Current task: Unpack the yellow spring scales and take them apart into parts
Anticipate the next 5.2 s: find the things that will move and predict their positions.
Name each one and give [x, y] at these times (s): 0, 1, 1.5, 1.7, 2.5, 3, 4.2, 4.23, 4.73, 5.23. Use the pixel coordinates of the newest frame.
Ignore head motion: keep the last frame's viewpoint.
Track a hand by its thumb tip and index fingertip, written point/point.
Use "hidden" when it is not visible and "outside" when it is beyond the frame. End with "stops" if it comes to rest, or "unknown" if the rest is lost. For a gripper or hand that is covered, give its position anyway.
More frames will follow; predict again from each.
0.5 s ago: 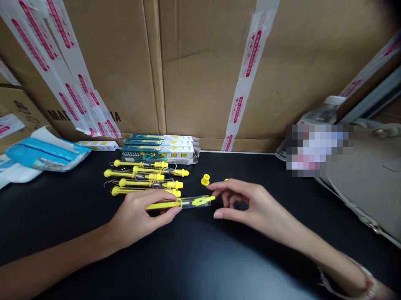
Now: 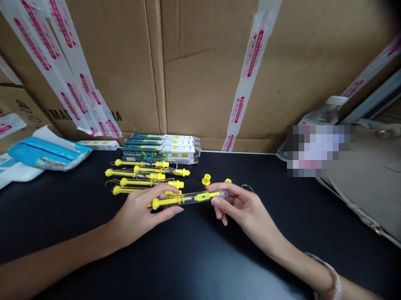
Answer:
yellow scale rod with spring: [175, 200] [177, 197] [187, 200] [192, 197] [192, 196] [192, 200] [194, 201] [195, 201] [193, 198] [191, 199]
clear plastic tube: [194, 197] [204, 191] [193, 199] [199, 196] [197, 196] [195, 200] stops
left hand: [179, 208]/[177, 195] [175, 206]/[175, 195] [172, 205]/[176, 187] [176, 199]/[177, 186] [170, 199]/[174, 180] [162, 198]/[164, 200] [159, 190]/[157, 208] [159, 190]/[157, 208] [161, 191]/[163, 196] unknown
right hand: [210, 196]/[206, 189] [224, 186]/[216, 184] [213, 197]/[206, 193] [224, 189]/[216, 191] [221, 191]/[212, 191] [217, 196]/[209, 199] [217, 208]/[213, 203] [217, 209]/[214, 203] [217, 200]/[213, 203] [217, 210]/[219, 207]

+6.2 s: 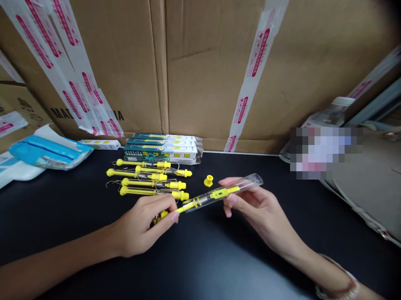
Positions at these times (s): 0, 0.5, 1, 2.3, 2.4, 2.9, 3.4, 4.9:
yellow scale rod with spring: [189, 206] [184, 198] [174, 192] [176, 195] [177, 197] [182, 201] [184, 201] [172, 198]
clear plastic tube: [224, 192] [259, 164] [246, 153] [211, 149] stops
metal S-hook: hidden [156, 234] [156, 227] [152, 228] [154, 230] hidden hidden [202, 208]
left hand: [177, 211]/[174, 224] [176, 202]/[178, 219] [176, 197]/[181, 202] [173, 199]/[185, 186] [174, 201]/[187, 189] [180, 214]/[188, 198] [188, 210]/[187, 211] [188, 202]/[190, 205]
right hand: [226, 195]/[221, 186] [269, 156]/[258, 158] [242, 152]/[240, 150] [223, 166]/[223, 145] [207, 190]/[205, 164] [203, 207]/[199, 201] [200, 204]/[198, 189] [206, 204]/[198, 205]

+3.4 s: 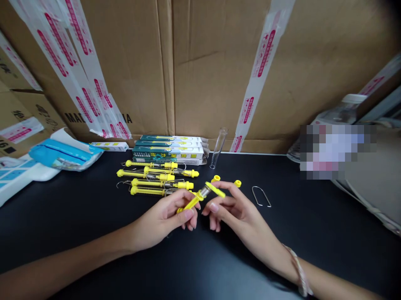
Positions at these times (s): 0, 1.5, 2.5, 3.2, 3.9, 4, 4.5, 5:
yellow scale rod with spring: [194, 201] [183, 198] [185, 196] [205, 213] [208, 235] [208, 234] [196, 225] [196, 224]
metal S-hook: hidden [212, 207] [201, 219] [207, 219] [214, 239] [215, 238] [208, 218] [204, 215]
assembled yellow spring scale: [160, 192] [160, 192] [160, 192] [160, 192] [157, 205] [160, 204] stops
left hand: [199, 209]/[197, 210] [199, 201]/[200, 204] [201, 199]/[195, 207] [207, 230]/[210, 210] [200, 230]/[206, 238] [202, 232]/[206, 234] [197, 226]/[209, 201] [200, 224]/[204, 203]
right hand: [210, 203]/[207, 189] [217, 204]/[208, 204] [207, 216]/[204, 224] [213, 215]/[211, 219] [213, 221]/[203, 223] [212, 220]/[200, 220] [201, 235]/[196, 203] [203, 227]/[214, 243]

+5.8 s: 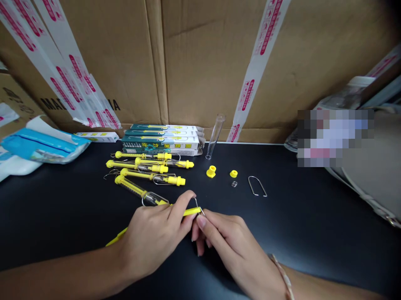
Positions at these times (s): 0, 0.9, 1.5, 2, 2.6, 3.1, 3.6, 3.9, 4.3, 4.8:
yellow scale rod with spring: [189, 212] [188, 210] [187, 210] [187, 203] [181, 206] [185, 208] [185, 208] [189, 211] stops
metal S-hook: [199, 206] [195, 203] [196, 208] [193, 210] [197, 212] [196, 223] [198, 204] [203, 204] [200, 216] [209, 229]
left hand: [191, 209]/[193, 196] [193, 207]/[191, 199] [189, 206]/[191, 202] [183, 204]/[191, 204] [185, 204]/[185, 202] [187, 206]/[186, 210] [189, 208]/[187, 213] [191, 211]/[190, 218] [189, 213]/[190, 218] [190, 211]/[191, 213]
right hand: [196, 216]/[196, 246] [202, 218]/[199, 246] [201, 222]/[197, 242] [198, 220]/[191, 224] [194, 218]/[202, 227] [194, 217]/[186, 229] [200, 202]/[198, 202] [206, 197]/[202, 188] [202, 204]/[199, 200] [209, 212]/[207, 201]

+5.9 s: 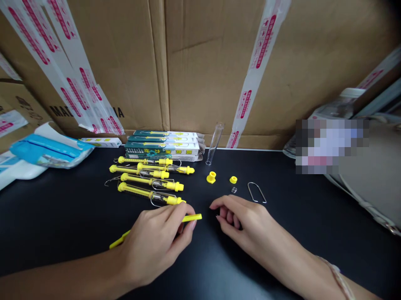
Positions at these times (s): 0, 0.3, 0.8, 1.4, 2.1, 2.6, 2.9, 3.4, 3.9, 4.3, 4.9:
yellow scale rod with spring: [189, 218] [190, 218] [191, 220] [197, 215] [193, 211] [193, 213] [193, 214] [197, 219] [197, 219] [201, 218] [202, 218]
metal S-hook: [220, 207] [222, 202] [211, 200] [207, 196] stops
large yellow cap: [211, 178] [211, 178] [211, 178] [211, 178] [211, 178] [211, 178] [211, 178] [211, 177] [198, 178] stops
small yellow nut: [233, 179] [233, 179] [233, 179] [233, 179] [233, 179] [233, 179] [233, 179] [233, 179] [233, 179] [233, 179] [213, 178]
left hand: [189, 218]/[193, 221] [190, 219]/[193, 223] [189, 221]/[195, 223] [184, 223]/[203, 216] [184, 216]/[200, 210] [186, 217]/[201, 212] [186, 216]/[200, 213] [187, 220]/[201, 217] stops
right hand: [223, 216]/[211, 212] [219, 209]/[217, 199] [212, 206]/[207, 191] [204, 213]/[196, 206] [216, 207]/[201, 193] [214, 209]/[202, 194] [215, 213]/[203, 193] [214, 181]/[213, 170] [201, 179]/[195, 171] [222, 170]/[219, 167] [214, 178]/[203, 176]

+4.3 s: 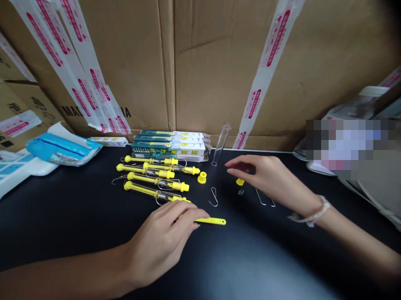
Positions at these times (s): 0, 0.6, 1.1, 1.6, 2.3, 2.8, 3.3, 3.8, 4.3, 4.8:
metal S-hook: [214, 197] [214, 197] [214, 197] [214, 197] [214, 197] [214, 197] [214, 197] [213, 196] [235, 178] [246, 193]
large yellow cap: [202, 178] [202, 178] [194, 180] [190, 179] stops
small yellow nut: [240, 182] [219, 179] [218, 179] [217, 179] [211, 182] stops
small clear plastic ring: [241, 192] [241, 192] [241, 192] [241, 192] [240, 191] [239, 190] [227, 191] stops
right hand: [229, 171]/[226, 168] [220, 179]/[209, 177] [197, 180]/[195, 175] [218, 174]/[216, 171] [218, 179]/[212, 181] [238, 192]/[232, 188] [228, 193]/[218, 189] [216, 208]/[212, 204] [242, 186]/[238, 189] [250, 199]/[249, 202]

